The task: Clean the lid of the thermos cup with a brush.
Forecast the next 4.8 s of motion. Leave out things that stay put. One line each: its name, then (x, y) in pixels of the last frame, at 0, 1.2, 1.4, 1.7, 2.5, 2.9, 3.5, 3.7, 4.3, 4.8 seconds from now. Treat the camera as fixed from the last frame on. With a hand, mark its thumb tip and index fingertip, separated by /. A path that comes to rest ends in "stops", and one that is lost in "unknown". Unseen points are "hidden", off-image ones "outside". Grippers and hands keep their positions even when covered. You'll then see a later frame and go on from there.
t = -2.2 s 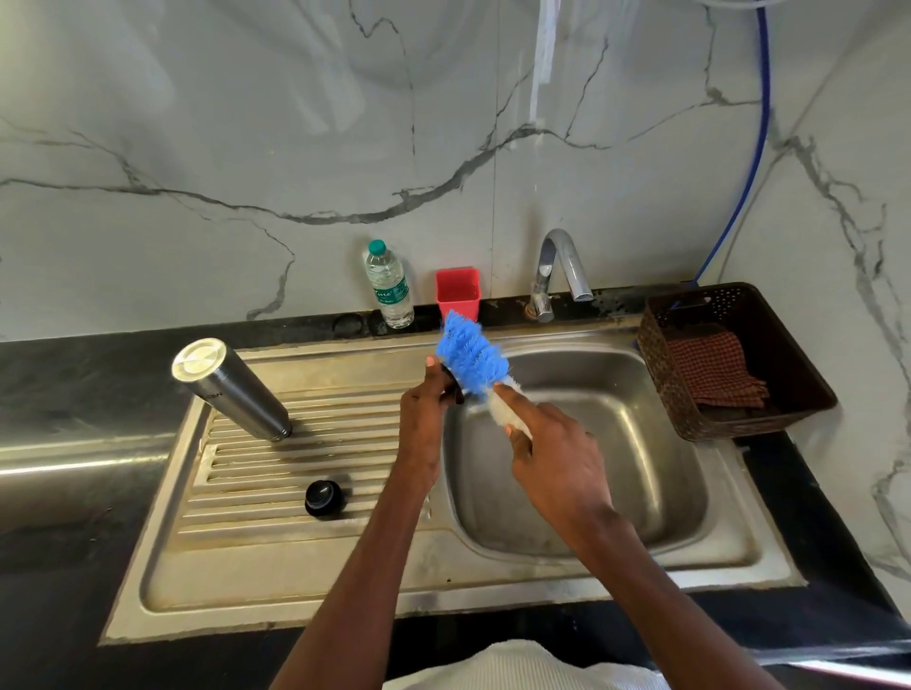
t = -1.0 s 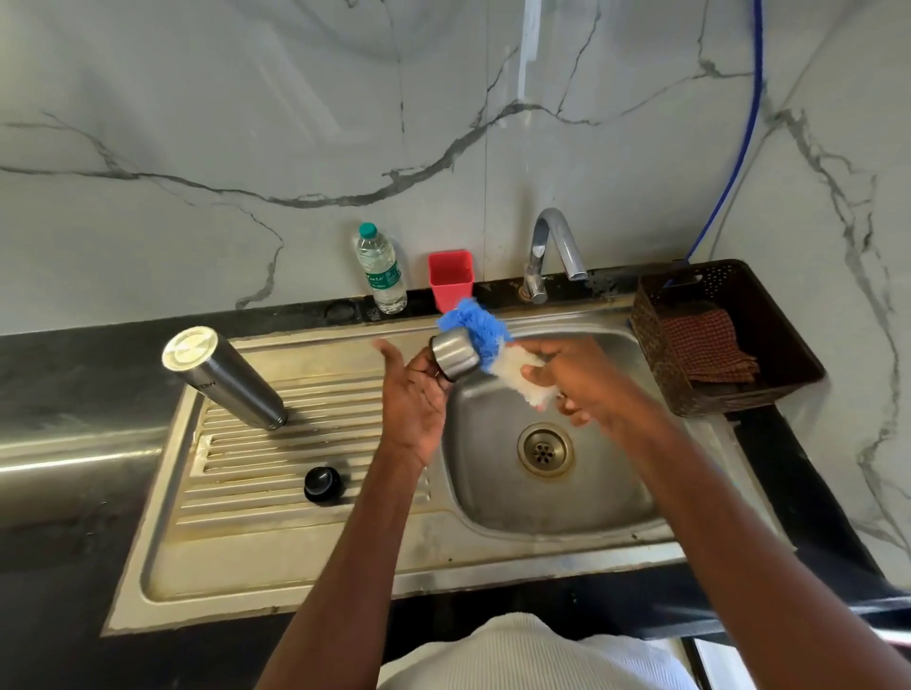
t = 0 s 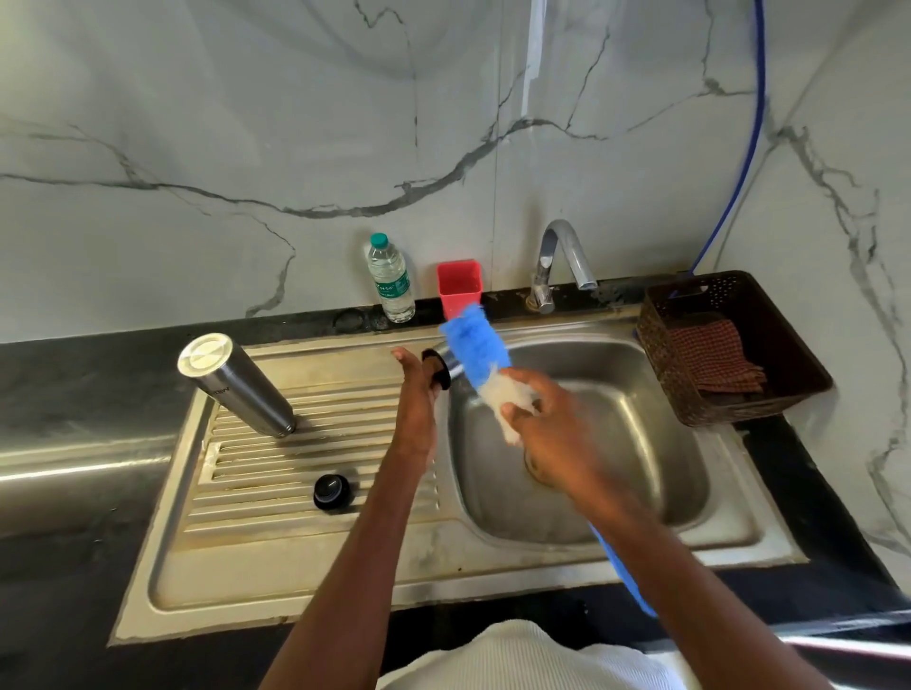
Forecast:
blue and white bottle brush: (510, 405) (510, 422) (525, 425) (527, 405) (536, 409) (543, 425) (536, 432) (534, 429) (532, 397) (526, 425)
steel thermos cup lid: (446, 366) (467, 361) (448, 379) (463, 375) (475, 379) (469, 374) (479, 362) (502, 366) (488, 388) (472, 357)
left hand: (404, 344)/(463, 354) (473, 376)/(475, 396) (433, 371)/(456, 374) (417, 363)/(465, 368) (430, 360)/(482, 366) (418, 355)/(477, 361) (441, 356)/(480, 358) (494, 370)/(503, 371) (454, 359)/(498, 370) (429, 343)/(476, 350)
right hand: (511, 404)/(509, 371) (510, 421)/(500, 407) (524, 419)/(519, 391) (529, 406)/(519, 372) (535, 414)/(528, 376) (548, 427)/(541, 389) (545, 434)/(523, 416) (536, 434)/(517, 417) (540, 401)/(528, 367) (529, 422)/(517, 401)

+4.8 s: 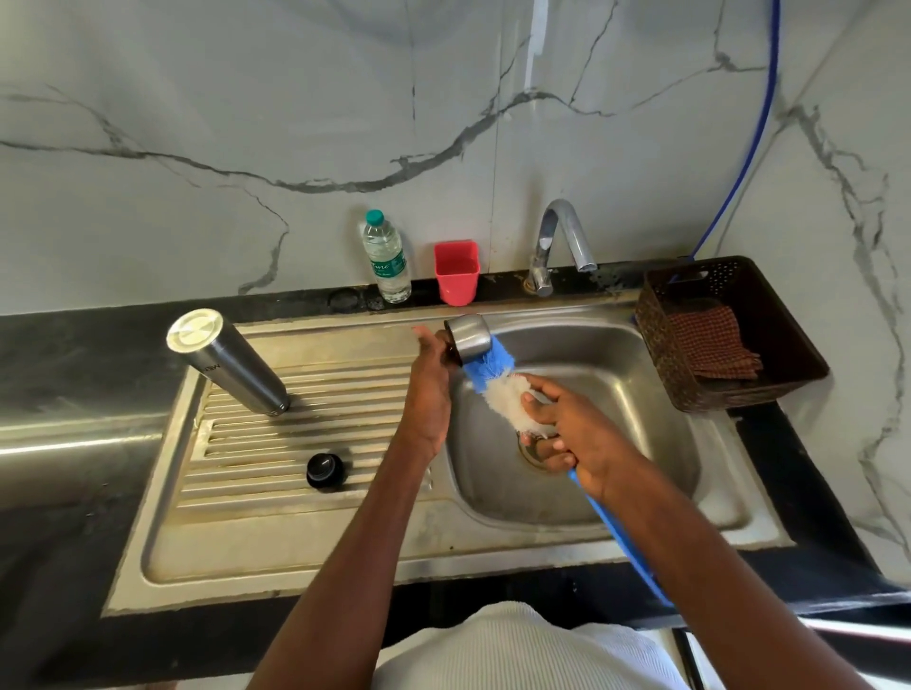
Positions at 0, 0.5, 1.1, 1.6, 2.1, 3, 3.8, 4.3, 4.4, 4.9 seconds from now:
blue and white bottle brush: (521, 407) (532, 364) (511, 405) (487, 457) (392, 459) (400, 450) (511, 409) (557, 390) (560, 380) (556, 389)
steel thermos cup lid: (468, 337) (487, 354) (462, 334) (387, 384) (286, 424) (327, 409) stops
black thermos stopper: (326, 471) (326, 471) (326, 471) (326, 471) (326, 471) (326, 471) (436, 394) (502, 374) (509, 362) (497, 366)
left hand: (424, 322)/(472, 331) (453, 331)/(504, 335) (436, 318)/(466, 328) (409, 380)/(396, 381) (262, 408)/(266, 415) (315, 411)/(306, 402) (422, 407)/(439, 398) (497, 353)/(505, 356) (506, 357)/(505, 350) (489, 379)/(489, 349)
right hand: (524, 404)/(513, 382) (534, 373)/(526, 330) (513, 396)/(499, 372) (490, 452)/(480, 421) (392, 453)/(386, 423) (400, 448)/(399, 416) (500, 414)/(514, 384) (559, 408)/(557, 349) (562, 397)/(561, 341) (562, 406)/(555, 359)

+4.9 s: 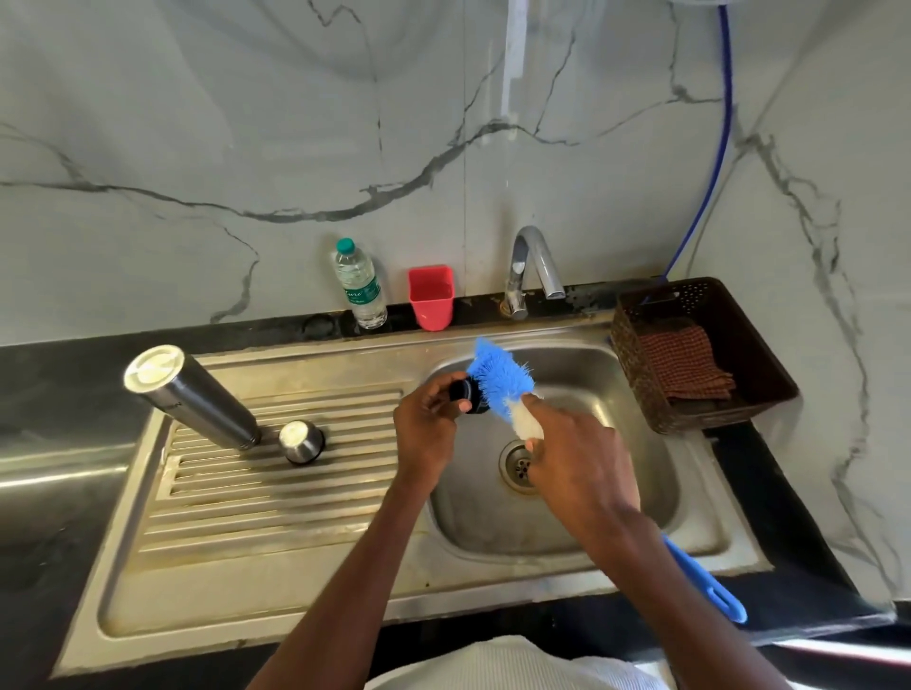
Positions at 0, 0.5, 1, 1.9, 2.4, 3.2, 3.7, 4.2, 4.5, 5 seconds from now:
blue and white bottle brush: (525, 420) (521, 427) (523, 413) (524, 411) (529, 422) (515, 453) (519, 433) (504, 435) stops
black thermos stopper: (470, 394) (478, 362) (472, 400) (487, 404) (478, 379) (460, 390) (459, 398) (449, 384) (456, 404) (457, 406)
left hand: (463, 408)/(461, 377) (471, 386)/(453, 362) (458, 415)/(461, 388) (476, 411)/(471, 390) (466, 399)/(457, 376) (441, 414)/(444, 385) (448, 412)/(443, 400) (449, 403)/(433, 393) (450, 421)/(443, 405) (451, 417)/(442, 401)
right hand: (532, 437)/(525, 389) (519, 426)/(520, 402) (517, 424)/(524, 384) (538, 433)/(521, 380) (530, 418)/(524, 386) (517, 449)/(511, 444) (529, 422)/(519, 398) (509, 445)/(503, 429) (512, 436)/(508, 401) (517, 453)/(499, 401)

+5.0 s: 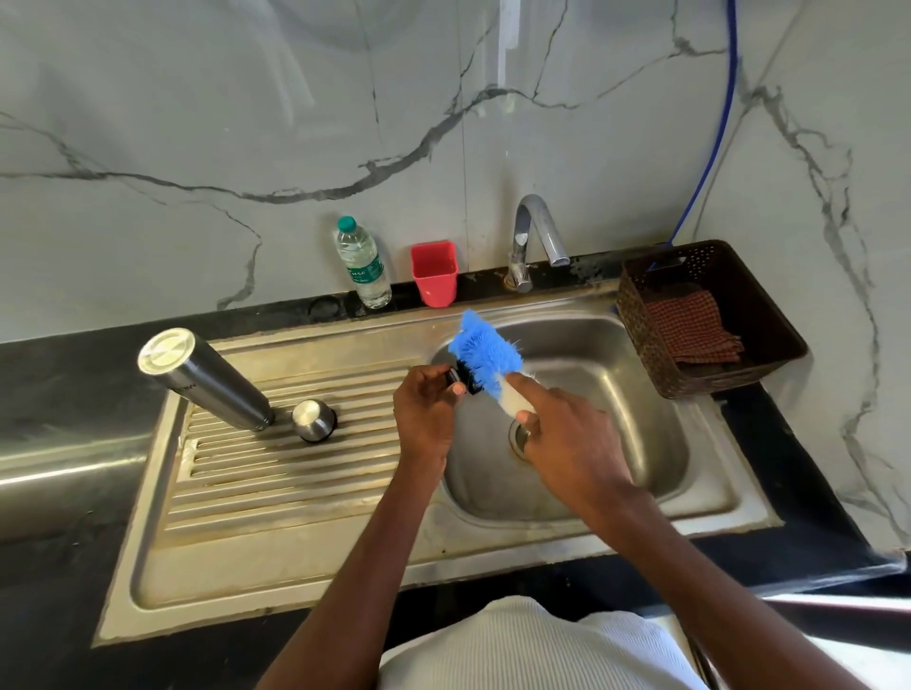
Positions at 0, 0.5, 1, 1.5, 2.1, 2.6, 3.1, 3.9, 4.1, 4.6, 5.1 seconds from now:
blue and white bottle brush: (515, 398) (523, 383) (527, 423) (517, 401) (504, 395) (520, 413) (514, 420) (534, 432) (519, 414) (498, 404) (477, 435)
black thermos stopper: (465, 377) (474, 360) (445, 363) (455, 397) (441, 378) (460, 361) (466, 376) (424, 368) (440, 380) (444, 387) (398, 376)
left hand: (459, 389)/(450, 373) (466, 377)/(451, 358) (433, 364)/(424, 363) (450, 374)/(458, 359) (466, 378)/(440, 370) (476, 385)/(445, 353) (471, 391)/(452, 372) (436, 378)/(415, 362) (452, 393)/(432, 370) (458, 403)/(443, 372) (409, 396)/(384, 374)
right hand: (527, 418)/(507, 369) (530, 373)/(517, 349) (531, 421)/(524, 402) (521, 417)/(513, 366) (521, 418)/(503, 375) (519, 412)/(510, 391) (510, 425)/(505, 405) (537, 447)/(535, 397) (525, 430)/(515, 375) (516, 433)/(489, 386) (478, 436)/(476, 434)

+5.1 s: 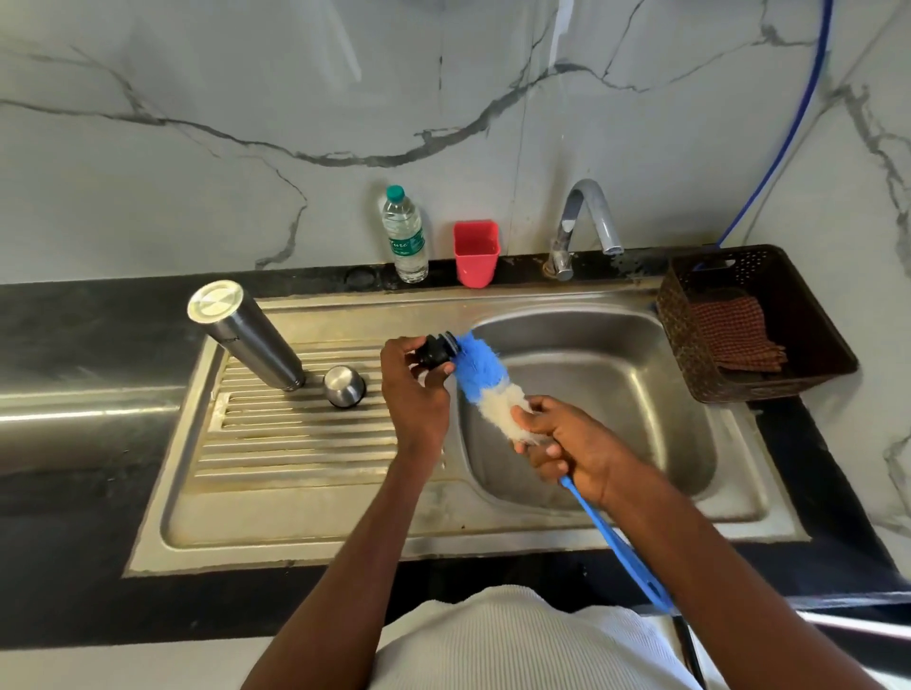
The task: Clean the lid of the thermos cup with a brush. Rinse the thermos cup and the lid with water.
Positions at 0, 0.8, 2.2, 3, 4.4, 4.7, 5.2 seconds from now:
blue and white bottle brush: (512, 417) (463, 431) (526, 138) (483, 181) (466, 170) stops
black thermos stopper: (437, 350) (383, 399) hidden hidden (386, 402) stops
left hand: (446, 372)/(424, 347) (395, 412)/(372, 395) (448, 357)/(434, 335) (435, 344)/(437, 328) (335, 377)/(340, 377) (279, 395)/(279, 397) (282, 346)/(213, 327)
right hand: (514, 417)/(511, 415) (464, 433)/(467, 408) (527, 117)/(526, 143) (480, 182)/(476, 191) (422, 392)/(414, 389) (376, 404)/(367, 402) (335, 394)/(323, 391)

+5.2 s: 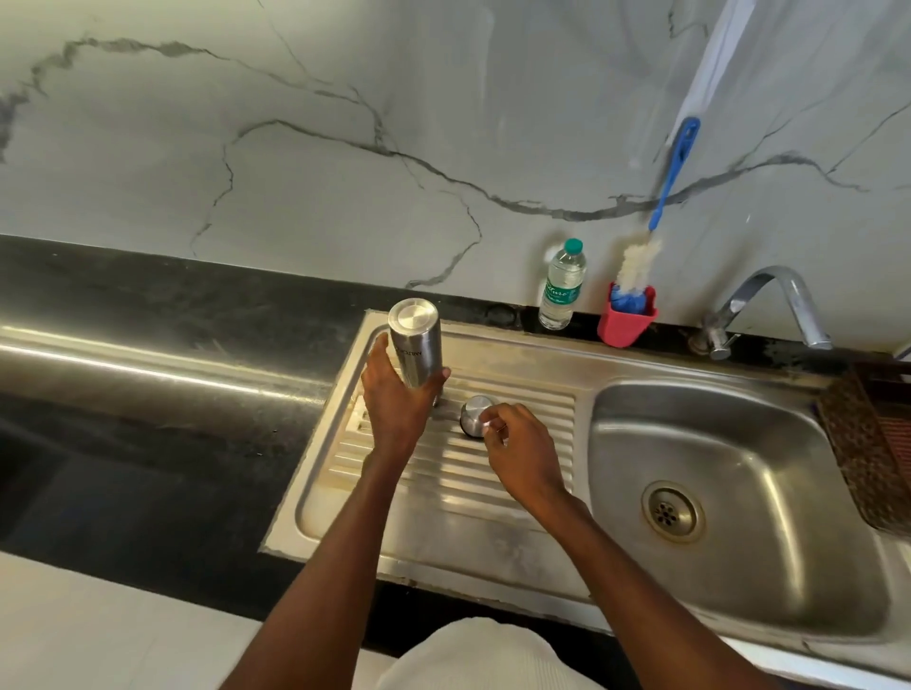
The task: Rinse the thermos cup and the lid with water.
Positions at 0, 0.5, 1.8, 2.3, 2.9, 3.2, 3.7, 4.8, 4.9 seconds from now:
steel thermos body: (417, 349) (501, 353) (733, 456) (730, 434) (721, 445) (719, 446) (728, 451) (733, 443) (729, 421)
left hand: (450, 369)/(390, 338) (528, 378)/(490, 324) (708, 359)/(709, 336) (724, 347)/(713, 339) (719, 357)/(712, 341) (720, 358)/(711, 341) (693, 345)/(675, 352) (582, 418)/(576, 387) (584, 417)/(577, 386)
right hand: (490, 426)/(480, 420) (563, 382)/(541, 391) (715, 444)/(749, 426) (710, 431)/(742, 408) (701, 440)/(731, 416) (700, 441)/(729, 416) (709, 452)/(737, 415) (762, 413)/(717, 428) (758, 410)/(708, 426)

